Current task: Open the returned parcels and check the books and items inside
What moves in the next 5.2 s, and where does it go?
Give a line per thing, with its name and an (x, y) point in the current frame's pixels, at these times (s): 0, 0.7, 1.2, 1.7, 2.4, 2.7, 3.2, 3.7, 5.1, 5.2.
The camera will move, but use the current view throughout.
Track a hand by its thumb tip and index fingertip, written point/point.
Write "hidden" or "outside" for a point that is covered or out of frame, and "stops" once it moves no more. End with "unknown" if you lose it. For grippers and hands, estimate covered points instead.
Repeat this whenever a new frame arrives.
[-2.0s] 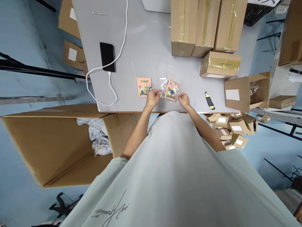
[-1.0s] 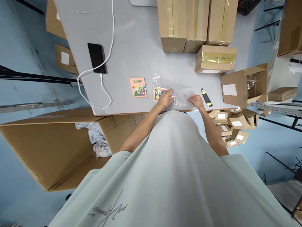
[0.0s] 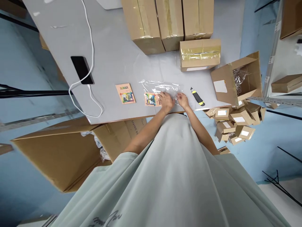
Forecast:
pink book with tree picture: (152, 99) (155, 99) (157, 103) (153, 107) (168, 98) (169, 95) (169, 95) hidden (153, 100) (146, 100)
clear plastic wrapper: (163, 91) (153, 90) (155, 96) (151, 99) (122, 97) (176, 101) (261, 88) hidden (239, 86) (239, 86)
left hand: (173, 100)/(169, 95) (150, 98)/(147, 97) (150, 98)/(150, 101) (144, 100)/(145, 101) (113, 92)/(118, 94) (170, 90)/(168, 93) (246, 93)/(258, 82) (231, 85)/(232, 83) (154, 105)/(151, 98) (147, 102)/(144, 95)
right hand: (178, 98)/(176, 94) (165, 99)/(164, 97) (164, 102)/(165, 101) (158, 105)/(167, 105) (172, 95)/(175, 95) (183, 106)/(180, 88) (247, 91)/(240, 91) (225, 86)/(225, 86) (160, 98)/(163, 97) (153, 97)/(158, 96)

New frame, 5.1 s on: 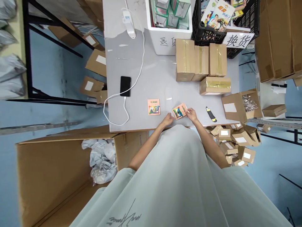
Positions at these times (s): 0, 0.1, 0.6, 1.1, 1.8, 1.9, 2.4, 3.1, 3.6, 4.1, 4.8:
pink book with tree picture: (180, 112) (178, 111) (178, 111) (188, 108) (192, 106) (191, 107) (180, 111) (182, 112) (194, 109) (188, 111) (189, 114)
left hand: (177, 117)/(173, 112) (173, 114)/(169, 109) (171, 111)/(171, 110) (180, 112)/(178, 110) (188, 110)/(182, 104) (190, 113)/(183, 105) (168, 105)/(184, 106) (172, 106)/(180, 107) (186, 112)/(190, 114) (186, 111)/(182, 109) (182, 115)/(178, 111)
right hand: (184, 111)/(185, 111) (181, 110)/(183, 109) (187, 109)/(185, 107) (196, 110)/(190, 107) (198, 109)/(192, 105) (194, 111)/(188, 105) (186, 113)/(187, 105) (188, 112)/(188, 105) (192, 113)/(187, 107) (192, 111)/(188, 110) (193, 113)/(196, 115)

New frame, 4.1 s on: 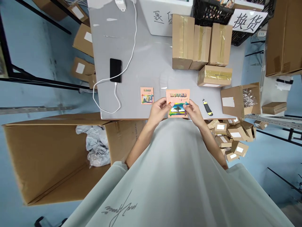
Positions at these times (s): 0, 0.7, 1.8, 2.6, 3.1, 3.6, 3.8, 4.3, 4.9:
pink book with tree picture: (178, 103) (179, 107) (169, 102) (187, 90) (215, 61) outside hidden hidden hidden
left hand: (176, 104)/(173, 101) (173, 107)/(169, 103) (158, 97)/(160, 93) (180, 95)/(180, 87) (207, 70)/(205, 63) (238, 8)/outside (201, 52)/(200, 49) (147, 96)/(143, 92) (147, 99)/(146, 98)
right hand: (182, 104)/(180, 102) (183, 106)/(187, 109) (166, 109)/(165, 110) (192, 98)/(190, 99) (223, 67)/(215, 71) (256, 15)/(255, 16) (228, 40)/(228, 41) (169, 94)/(169, 92) (151, 103)/(151, 101)

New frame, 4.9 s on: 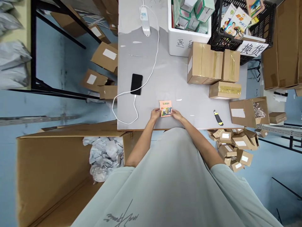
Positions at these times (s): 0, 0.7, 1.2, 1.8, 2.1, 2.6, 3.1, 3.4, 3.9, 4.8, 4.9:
pink book with colourful cartoon: (166, 108) (193, 108) (204, 107) (203, 114) (198, 112) (199, 109) (203, 115) (198, 107) (198, 109) (191, 112) (196, 112)
left hand: (164, 110)/(162, 109) (187, 111)/(187, 109) (202, 113)/(196, 108) (204, 107)/(199, 107) (200, 105)/(193, 106) (202, 112)/(196, 106) (204, 120)/(198, 116) (200, 111)/(193, 114) (201, 110)/(197, 106) stops
right hand: (169, 114)/(168, 111) (202, 110)/(199, 106) (214, 111)/(210, 106) (205, 115)/(198, 117) (211, 114)/(206, 111) (209, 115)/(207, 111) (216, 114)/(215, 115) (211, 112)/(208, 111) (200, 118)/(196, 116) (204, 116)/(197, 119) (201, 120)/(194, 120)

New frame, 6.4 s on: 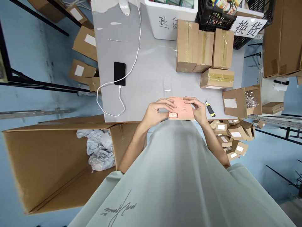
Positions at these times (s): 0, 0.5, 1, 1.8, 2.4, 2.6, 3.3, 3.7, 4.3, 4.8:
pink book with colourful cartoon: (181, 108) (184, 95) (216, 33) outside stops
open cardboard box with white label: (242, 102) (242, 102) (242, 102) (242, 102) (242, 102) (242, 102) (239, 106) (240, 107) (247, 119) (256, 146)
left hand: (178, 115)/(172, 114) (189, 96)/(186, 92) (230, 27)/(225, 23) (191, 100)/(189, 98) (223, 95)/(223, 91) (237, 87)/(235, 83) (232, 106)/(227, 102) (233, 104)/(236, 94) (239, 114)/(242, 109) (247, 139)/(255, 137)
right hand: (183, 105)/(185, 104) (197, 96)/(194, 94) (245, 35)/(241, 37) (218, 104)/(215, 104) (239, 127)/(234, 124) (243, 118)/(238, 114) (246, 117)/(236, 114) (247, 114)/(246, 111) (247, 128)/(247, 126) (253, 154)/(255, 154)

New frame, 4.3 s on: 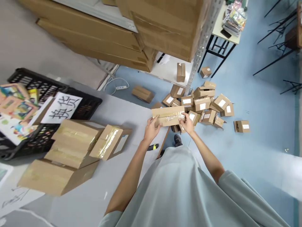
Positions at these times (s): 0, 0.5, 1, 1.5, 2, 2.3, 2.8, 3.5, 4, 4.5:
open cardboard box with white label: (168, 116) (206, 111) (232, 100) (233, 106) hidden hidden hidden hidden hidden hidden
small sealed box with yellow tape: (111, 143) (111, 143) (111, 143) (111, 143) (111, 143) (111, 143) (112, 140) (114, 165) (93, 209) (50, 223)
left hand: (160, 124)/(157, 116) (195, 117)/(197, 106) (222, 100)/(229, 91) (190, 118)/(193, 113) (136, 156)/(134, 151) (120, 167)/(112, 164) (118, 160)/(110, 153) (112, 182)/(107, 181) outside outside
right hand: (179, 120)/(180, 114) (213, 119)/(216, 114) (238, 110)/(243, 107) (210, 112)/(208, 111) (153, 125)/(154, 124) (129, 136)/(131, 128) (113, 142)/(119, 132) (117, 161)/(121, 152) (92, 209)/(97, 193) (50, 226)/(55, 207)

